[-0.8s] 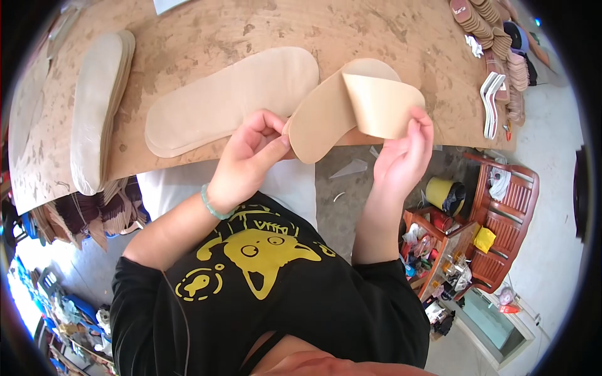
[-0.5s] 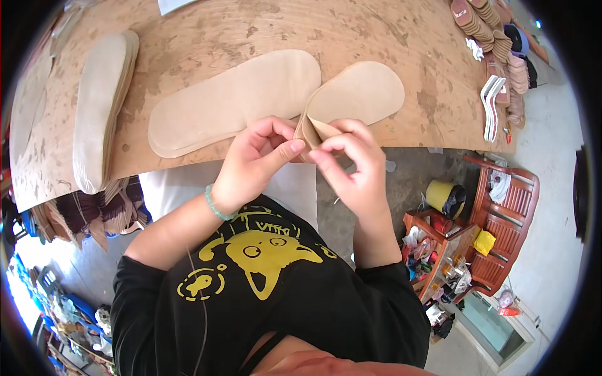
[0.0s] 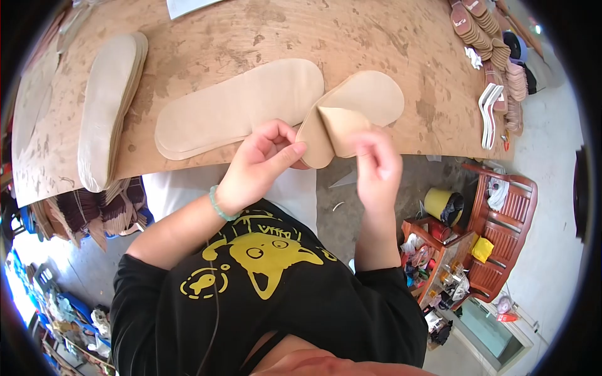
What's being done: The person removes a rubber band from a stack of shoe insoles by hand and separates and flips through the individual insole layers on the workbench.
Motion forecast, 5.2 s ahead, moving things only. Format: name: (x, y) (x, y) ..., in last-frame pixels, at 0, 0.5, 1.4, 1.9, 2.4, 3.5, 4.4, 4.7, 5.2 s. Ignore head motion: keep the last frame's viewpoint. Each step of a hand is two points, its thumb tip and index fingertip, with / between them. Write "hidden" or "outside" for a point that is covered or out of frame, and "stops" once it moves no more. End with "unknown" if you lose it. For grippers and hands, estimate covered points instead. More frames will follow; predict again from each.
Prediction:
thin stack of beige insoles: (346, 113) (350, 110) (367, 111) (356, 111) (364, 121) (211, 112) (170, 46) stops
thick stack of beige insoles: (107, 108) (107, 108) (107, 108) (107, 108) (107, 108) (107, 108) (111, 101) (94, 102) (128, 116)
left hand: (300, 145)/(301, 144) (309, 152)/(306, 149) (303, 144)/(303, 147) (307, 148)/(313, 150) (305, 154)/(304, 158) (156, 106)/(205, 68) (109, 133)/(83, 92) (83, 150)/(70, 112) (106, 225)/(93, 136)
right hand: (357, 142)/(356, 134) (316, 163)/(329, 153) (448, 115)/(443, 103) (313, 161)/(330, 128) (437, 109)/(433, 105) (335, 151)/(342, 101) (259, 42)/(270, 9) (134, 127)/(138, 87) (81, 192)/(95, 109)

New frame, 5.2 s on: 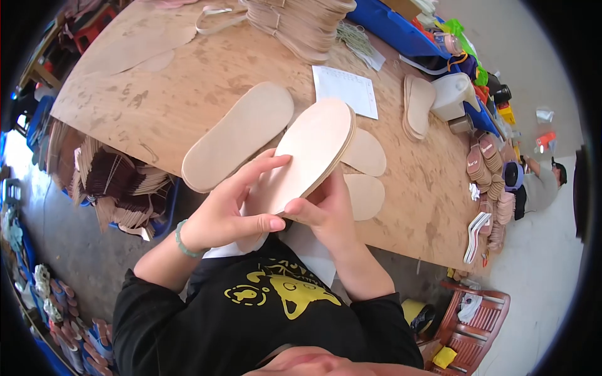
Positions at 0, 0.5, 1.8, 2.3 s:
thick stack of beige insoles: (301, 164) (306, 186) (327, 195) (315, 188)
left hand: (283, 228)/(285, 160) (306, 209)/(280, 144) (304, 216)/(350, 192) (299, 216)/(354, 201)
right hand: (289, 196)/(303, 147) (328, 213)/(321, 191) (352, 230)/(350, 221) (356, 228)/(357, 228)

